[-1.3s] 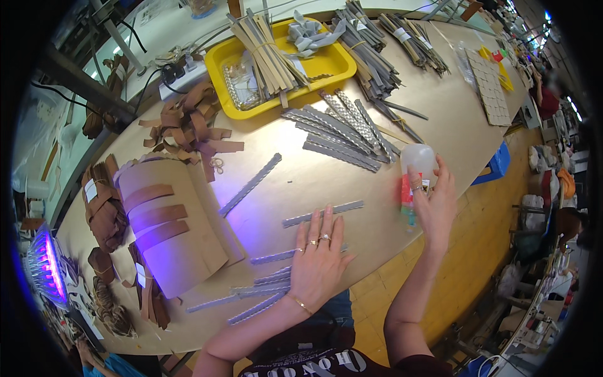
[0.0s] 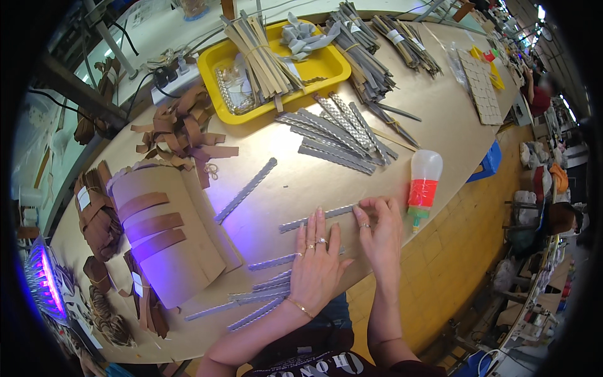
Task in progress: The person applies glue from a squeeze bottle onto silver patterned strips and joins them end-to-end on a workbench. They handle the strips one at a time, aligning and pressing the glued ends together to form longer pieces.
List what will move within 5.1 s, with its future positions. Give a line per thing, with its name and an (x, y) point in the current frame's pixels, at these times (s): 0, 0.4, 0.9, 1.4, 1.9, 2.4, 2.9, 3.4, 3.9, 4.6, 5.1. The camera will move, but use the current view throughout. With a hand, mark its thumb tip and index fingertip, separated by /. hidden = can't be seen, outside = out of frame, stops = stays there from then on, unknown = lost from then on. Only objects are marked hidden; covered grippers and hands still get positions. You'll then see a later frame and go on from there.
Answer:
silver patterned strip: (318, 218) (318, 219) (298, 209) (300, 214) (299, 213) (309, 221) stops
left hand: (350, 261)/(334, 224) (348, 261)/(334, 225) (305, 235)/(299, 217) (277, 236)/(269, 232) (284, 240)/(274, 229) (298, 236)/(307, 217) (316, 260)/(294, 226) unknown
right hand: (359, 210)/(365, 205) (357, 212)/(362, 205) (350, 219)/(357, 203) (307, 237)/(317, 226) (308, 241)/(319, 232) (350, 220)/(357, 212) (343, 210)/(348, 206) (344, 213)/(348, 207) (346, 215)/(350, 206) (311, 244)/(315, 232) (345, 208)/(349, 206)

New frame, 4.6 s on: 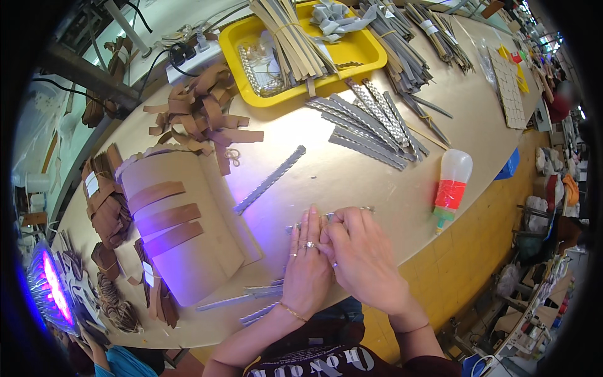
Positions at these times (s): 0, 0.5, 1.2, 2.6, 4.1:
left hand: (334, 251)/(319, 218) (339, 250)/(322, 216) (346, 249)/(328, 214) unknown
right hand: (335, 239)/(341, 227) (372, 204)/(376, 201) (370, 202)/(373, 202) (368, 204)/(374, 201) (380, 227)/(381, 204)

